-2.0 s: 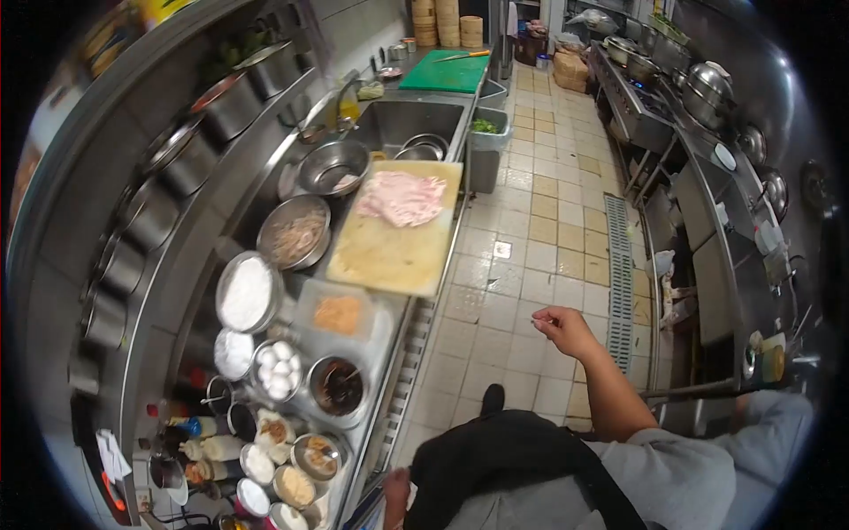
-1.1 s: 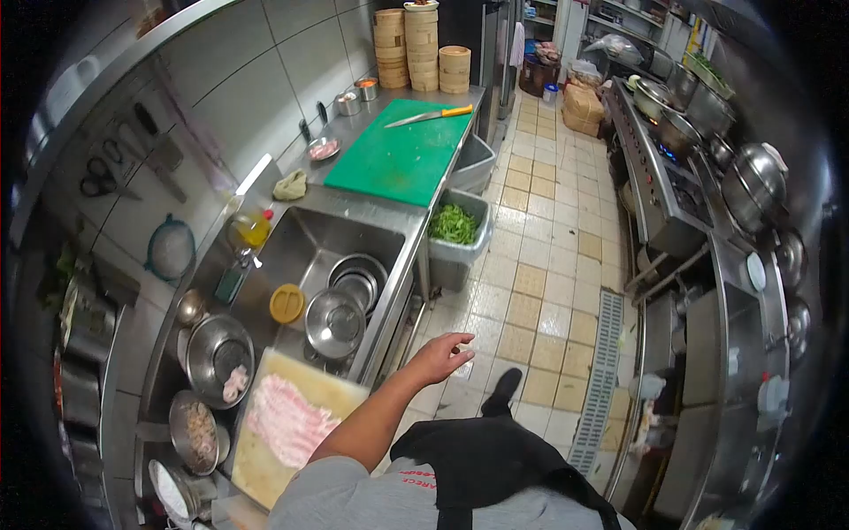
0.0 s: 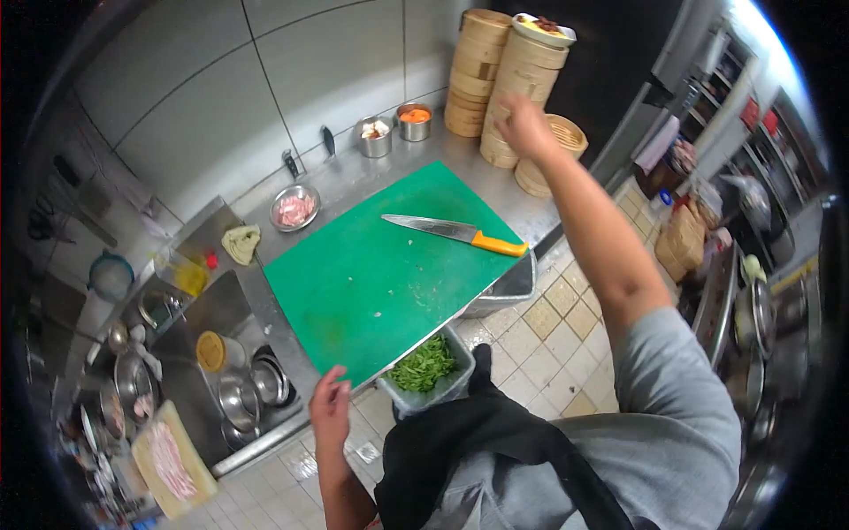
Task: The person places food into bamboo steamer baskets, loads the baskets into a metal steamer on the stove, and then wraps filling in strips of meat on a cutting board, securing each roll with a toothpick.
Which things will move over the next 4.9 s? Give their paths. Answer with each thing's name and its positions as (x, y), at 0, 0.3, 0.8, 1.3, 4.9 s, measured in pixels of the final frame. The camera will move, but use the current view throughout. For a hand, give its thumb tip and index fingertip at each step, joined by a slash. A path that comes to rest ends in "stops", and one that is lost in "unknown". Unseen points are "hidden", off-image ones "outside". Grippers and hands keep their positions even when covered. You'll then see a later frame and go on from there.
round bamboo steamer basket: (486, 26) (475, 29) (472, 24) (390, 245) (385, 244)
left hand: (347, 385)/(339, 369) (394, 436)/(380, 429) (430, 416)/(414, 409) (447, 360)/(432, 349) (403, 448)/(391, 448)
right hand: (495, 119)/(499, 100) (477, 40)/(490, 19) (472, 24)/(472, 16) (420, 266)/(409, 259) (456, 106)/(451, 96)

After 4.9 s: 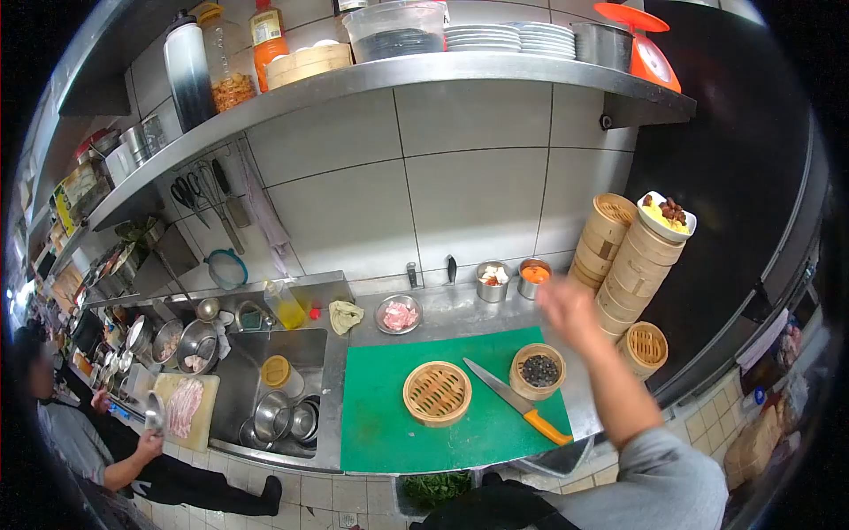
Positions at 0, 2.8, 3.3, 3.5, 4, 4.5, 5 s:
small clear plastic sheet: hidden hidden (444, 363) (438, 413) (495, 400) (535, 366) (536, 367)
left hand: outside/(357, 525) outside (401, 478)/(389, 462) (420, 425)/(406, 404) (483, 412)/(474, 395) (533, 376)/(529, 366) (543, 380)/(534, 381)
right hand: (544, 299)/(543, 287) (613, 13)/outside (462, 342)/(451, 334) (448, 393)/(438, 388) (505, 391)/(498, 378) (546, 358)/(544, 349) (549, 359)/(544, 350)

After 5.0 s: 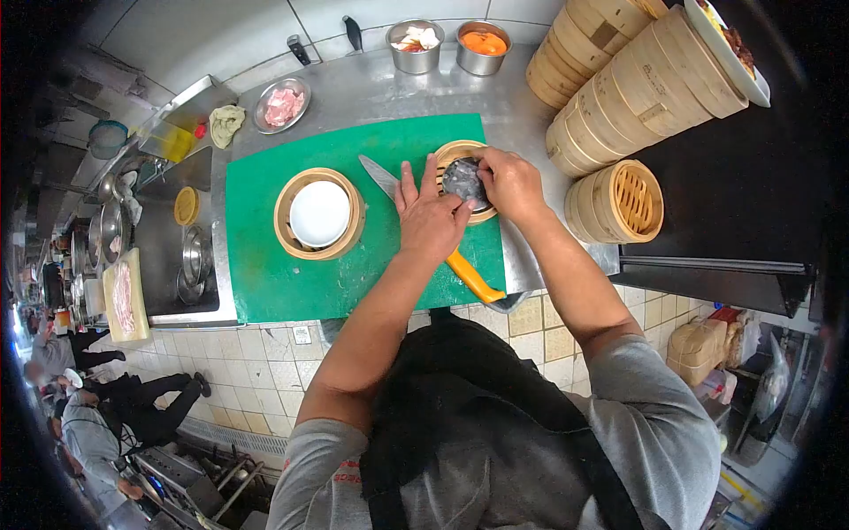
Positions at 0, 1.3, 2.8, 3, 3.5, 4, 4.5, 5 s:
refrigerator door: hidden (707, 299) (775, 325) stops
clear plastic tray of dumplings: hidden hidden (691, 177) (696, 193) (695, 221) (690, 225) (685, 227) (687, 232)
left hand: (470, 206)/(458, 204) (505, 368)/(508, 347) (676, 181)/(670, 182) (677, 210)/(675, 213) (674, 253)/(669, 242) (673, 264)/(666, 254) (669, 264)/(659, 249) (670, 264)/(660, 248)
right hand: (485, 172)/(479, 158) (791, 307)/(791, 300) (784, 386)/(780, 384) (738, 276)/(734, 264) (722, 236)/(710, 225) (708, 165)/(709, 148) (701, 157)/(704, 141) (713, 157)/(715, 142)

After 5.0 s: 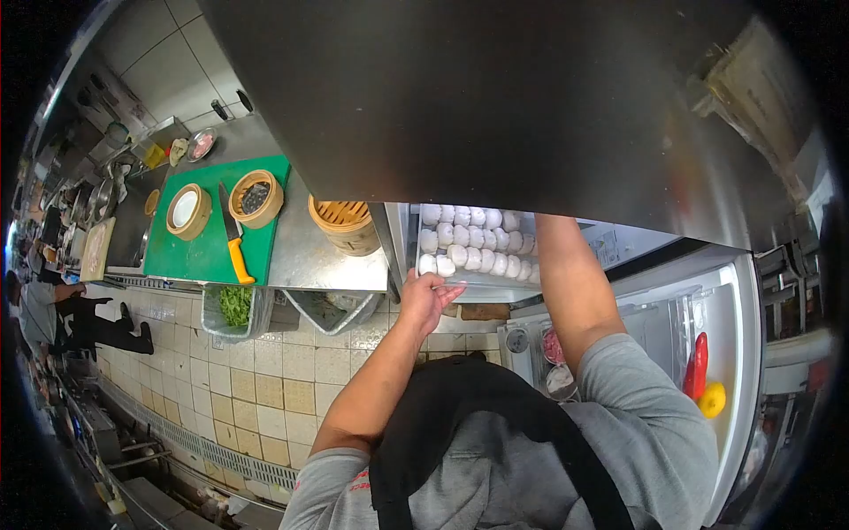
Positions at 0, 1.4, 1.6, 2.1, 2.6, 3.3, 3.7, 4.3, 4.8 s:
clear plastic tray of dumplings: (478, 244) (465, 240) (466, 239) (468, 241) (478, 247) (486, 241) (484, 237) (484, 198) (484, 198)
pork dumpling: hidden hidden hidden hidden hidden hidden hidden (464, 282) (385, 347)
pork dumpling: hidden hidden hidden hidden hidden hidden hidden (444, 272) (347, 361)
left hand: (439, 278)/(435, 263) (436, 280)/(433, 264) (435, 280)/(431, 263) (434, 280)/(419, 262) (432, 278)/(433, 265) (430, 274)/(435, 270) (432, 269)/(434, 263) (434, 244)/(473, 247) (371, 368)/(362, 338)
right hand: (522, 151)/(535, 135) (480, 148)/(492, 130) (483, 148)/(495, 130) (487, 152)/(500, 133) (528, 150)/(543, 134) (532, 177)/(537, 158) (537, 170)/(541, 151) (463, 295)/(466, 262) (385, 366)/(376, 333)

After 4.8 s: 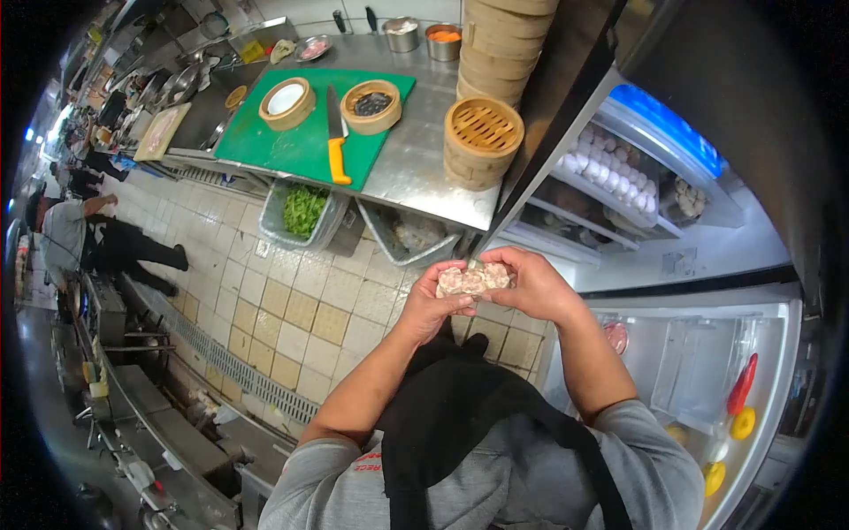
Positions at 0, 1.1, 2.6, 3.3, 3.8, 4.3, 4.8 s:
pork dumpling: (495, 276) (358, 113) (358, 102) stops
pork dumpling: (474, 281) (286, 203) (354, 104) (368, 109) stops
pork dumpling: (451, 280) (275, 212) (306, 133) (342, 116) (373, 96) stops
pork dumpling: hidden (256, 217) (275, 123) (302, 112) (303, 116) (364, 86) (367, 90)
left hand: (468, 296)/(465, 263) (279, 209)/(282, 197) (308, 129)/(309, 124) (333, 126)/(335, 106) (306, 104)/(328, 111) (298, 110)/(319, 120) (287, 158)/(304, 162)
right hand: (486, 296)/(486, 260) (346, 122)/(356, 110) (344, 112)/(354, 100) (329, 117)/(338, 106) (331, 113)/(337, 101) (379, 103)/(386, 97) (436, 176)/(438, 171)

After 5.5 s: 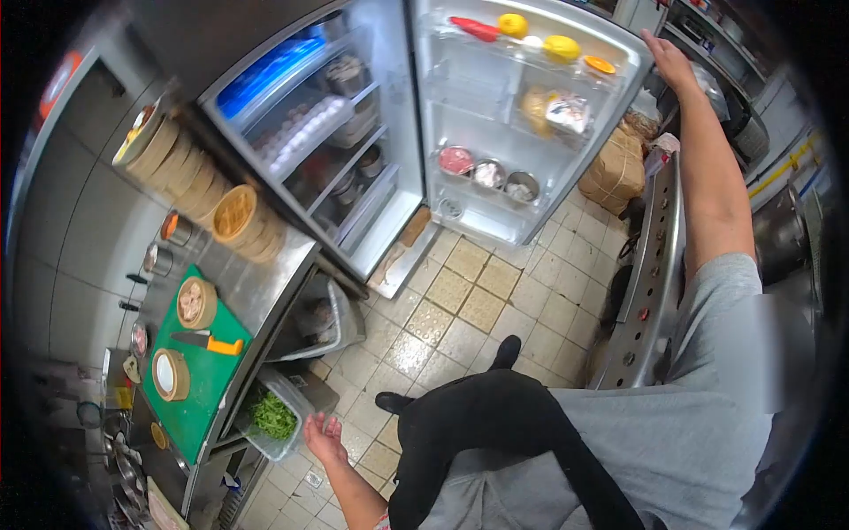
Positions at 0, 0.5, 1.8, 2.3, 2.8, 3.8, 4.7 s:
refrigerator door: (524, 119) (614, 111) hidden hidden hidden hidden hidden
translucent plastic lid: hidden (637, 101) (637, 101) (637, 101) (637, 101) (677, 145) (669, 110)
left hand: (308, 419)/(310, 414) (451, 365)/(442, 368) (526, 125)/(522, 130) (536, 55)/(532, 58) (572, 46)/(568, 48) (634, 23)/(637, 19) (641, 23)/(642, 14)
right hand: (640, 32)/(649, 36) (669, 106)/(664, 81) (632, 137)/(635, 143) (617, 99)/(618, 109) (621, 96)/(619, 107) (669, 158)/(667, 158) (637, 90)/(643, 90)

